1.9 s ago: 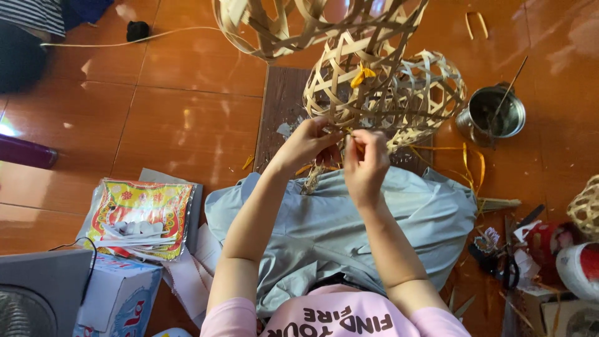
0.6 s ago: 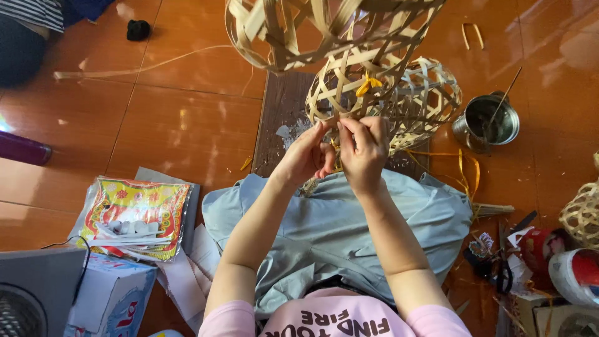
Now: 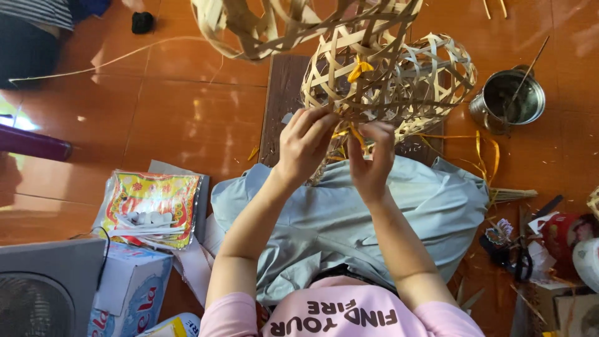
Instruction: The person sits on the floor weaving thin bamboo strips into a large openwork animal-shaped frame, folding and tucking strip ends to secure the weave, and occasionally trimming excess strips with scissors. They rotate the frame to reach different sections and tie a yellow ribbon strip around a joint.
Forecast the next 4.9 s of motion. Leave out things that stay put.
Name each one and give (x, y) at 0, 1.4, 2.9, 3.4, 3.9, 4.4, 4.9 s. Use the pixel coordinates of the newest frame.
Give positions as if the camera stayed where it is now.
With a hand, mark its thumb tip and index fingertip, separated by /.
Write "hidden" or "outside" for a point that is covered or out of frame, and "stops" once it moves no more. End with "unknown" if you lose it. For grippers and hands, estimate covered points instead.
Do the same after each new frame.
yellow ribbon strip: (352, 137) (350, 165) (313, 167) (340, 164) (362, 134) (370, 95) (346, 105)
left hand: (335, 129)/(337, 116) (339, 142)/(332, 136) (345, 137)/(341, 134) (334, 122)/(330, 115) (337, 123)/(337, 114) (338, 117)/(337, 104) (334, 126)/(332, 115)
right hand: (350, 133)/(359, 128) (351, 134)/(354, 133) (360, 126)/(364, 130) (340, 120)/(340, 114) (342, 138)/(333, 119) (343, 126)/(345, 119) (341, 127)/(333, 123)

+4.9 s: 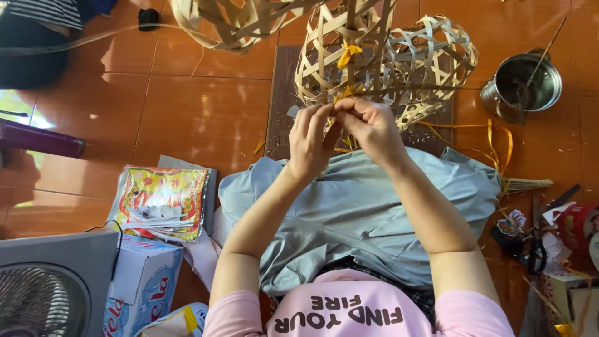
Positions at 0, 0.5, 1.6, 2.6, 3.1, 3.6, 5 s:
woven bamboo animal frame: (356, 51) (364, 57) (375, 71) (369, 55) (353, 46) (356, 51) (355, 73)
yellow ribbon strip: (348, 94) (371, 96) (329, 123) (343, 121) (336, 121) (453, 185) (453, 185)
red-handled scissors: hidden hidden (468, 293) (427, 215) (355, 147) (490, 208) (364, 146)
left hand: (331, 116)/(328, 105) (334, 122)/(330, 123) (333, 102)/(329, 99) (333, 123)/(331, 120) (319, 121)/(317, 120) (318, 119)/(316, 118) (329, 137)/(330, 130)
right hand: (339, 116)/(331, 113) (363, 103)/(370, 103) (452, 308)/(469, 308) (418, 219)/(417, 206) (366, 166)/(349, 158) (475, 223)/(495, 201) (358, 162)/(350, 159)

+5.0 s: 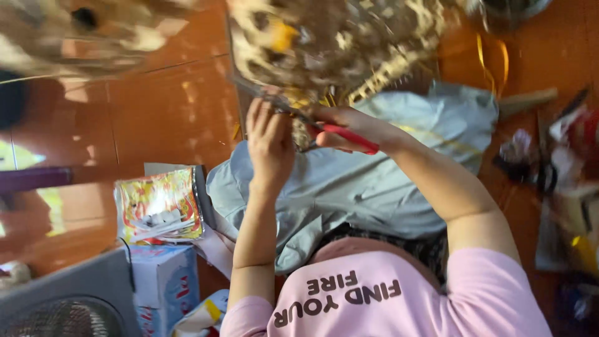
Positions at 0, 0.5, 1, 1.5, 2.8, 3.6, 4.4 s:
woven bamboo animal frame: (295, 37) (236, 17) (247, 12) (293, 11) outside stops
yellow ribbon strip: (432, 139) (432, 139) (430, 131) (523, 241) (523, 241) hidden hidden
red-handled scissors: (323, 126) (538, 174) (497, 206) (497, 206) (497, 206) (497, 206) hidden
narrow woven bamboo tube: hidden hidden hidden hidden outside (230, 170) (233, 209)
left hand: (286, 121)/(284, 113) (293, 132)/(266, 105) (291, 124)/(282, 114) (286, 128)/(282, 124) (272, 132)/(262, 137) (314, 197)/(310, 178) (325, 174)/(321, 167)
right hand: (322, 144)/(316, 136) (501, 180)/(525, 181) (437, 138)/(454, 127) (508, 209)/(514, 209) outside (326, 184)/(320, 172) (323, 176)/(330, 165)

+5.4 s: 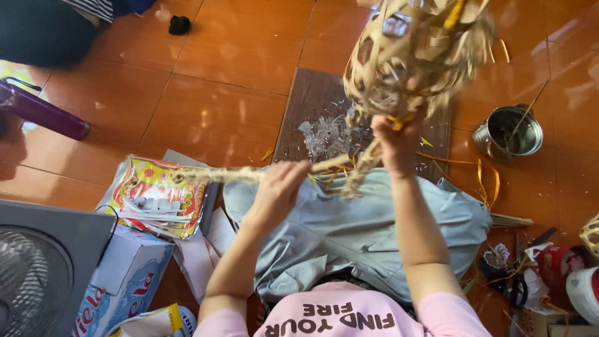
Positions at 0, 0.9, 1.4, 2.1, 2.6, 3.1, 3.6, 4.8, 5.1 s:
woven bamboo animal frame: (416, 51) (400, 93) (388, 103) (384, 123) (378, 126) (375, 131) (374, 127) (377, 132) (383, 136)
narrow woven bamboo tube: (257, 173) (227, 157) (265, 160) (269, 166) (263, 163) (258, 167) (265, 165) (271, 170) (286, 175)
left hand: (302, 178)/(311, 164) (336, 131)/(335, 124) (342, 134)/(336, 112) (352, 117)/(347, 110) (347, 128)/(341, 121) (343, 134)/(339, 126) (342, 133)/(333, 124) (317, 112)/(314, 111) (280, 109)/(278, 109)
right hand: (378, 122)/(410, 91) (389, 128)/(394, 108) (379, 143)/(378, 124) (374, 152)/(373, 132) (370, 157)/(374, 135) (372, 160)/(376, 140) (368, 161)/(377, 137) (361, 174)/(382, 149) (369, 169)/(386, 146)

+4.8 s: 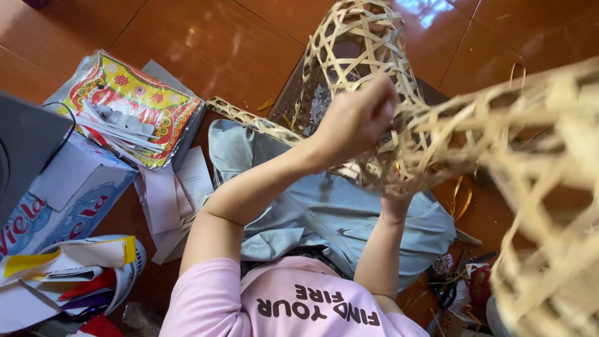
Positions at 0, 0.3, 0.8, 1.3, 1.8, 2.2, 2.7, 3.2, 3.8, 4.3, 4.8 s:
woven bamboo animal frame: (412, 136) (404, 137) (406, 127) (414, 134) (424, 135) (427, 133) (426, 132) (428, 136) (422, 138) (413, 136) (422, 138)
narrow woven bamboo tube: (285, 136) (297, 145) (282, 127) (298, 128) (303, 131) (308, 128) (305, 130) (307, 135) (301, 131) (312, 140) (267, 124)
left hand: (390, 103)/(389, 101) (341, 79)/(339, 79) (331, 153)/(336, 136) (352, 149)/(357, 141) (368, 146)/(378, 136) (369, 147)/(371, 141) (368, 153)/(373, 144) (366, 155)/(369, 159) (359, 153)/(361, 159) (336, 143)/(343, 115) (349, 155)/(371, 140)
right hand: (380, 173)/(412, 155) (387, 169)/(411, 151) (382, 166)/(412, 149) (393, 162)/(411, 147) (384, 166)/(402, 148) (391, 168)/(405, 151) (387, 168)/(405, 149) (385, 168)/(393, 155) (384, 169)/(389, 158) (382, 169)/(399, 154) (400, 168)/(415, 151)

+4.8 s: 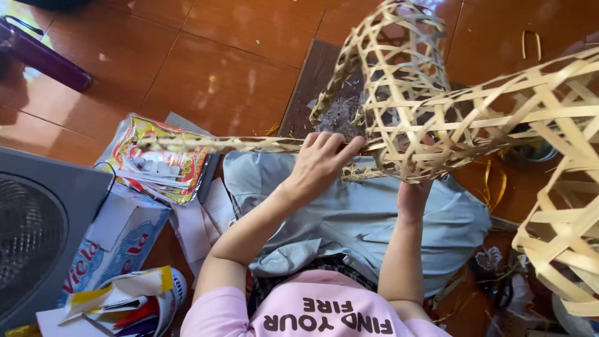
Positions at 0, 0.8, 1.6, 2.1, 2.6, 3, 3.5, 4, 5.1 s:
woven bamboo animal frame: (426, 122) (428, 122) (414, 110) (431, 109) (444, 118) (454, 117) (473, 117) (463, 90) (427, 121)
narrow woven bamboo tube: (262, 144) (272, 154) (280, 156) (282, 142) (296, 143) (299, 145) (308, 151) (302, 151) (276, 144)
left hand: (346, 156)/(362, 137) (359, 149)/(370, 124) (371, 154)/(368, 136) (367, 149)/(347, 130) (364, 142)/(365, 124) (369, 143)/(368, 130) (386, 154)/(382, 138) (385, 139)/(383, 127) (340, 162)/(334, 147)
right hand: (409, 157)/(424, 137) (408, 160)/(422, 138) (412, 153)/(418, 132) (411, 151)/(425, 135) (458, 176)/(495, 129) (469, 158)/(499, 112) (468, 145)/(500, 131) (504, 155)/(536, 132) (446, 168)/(435, 181)

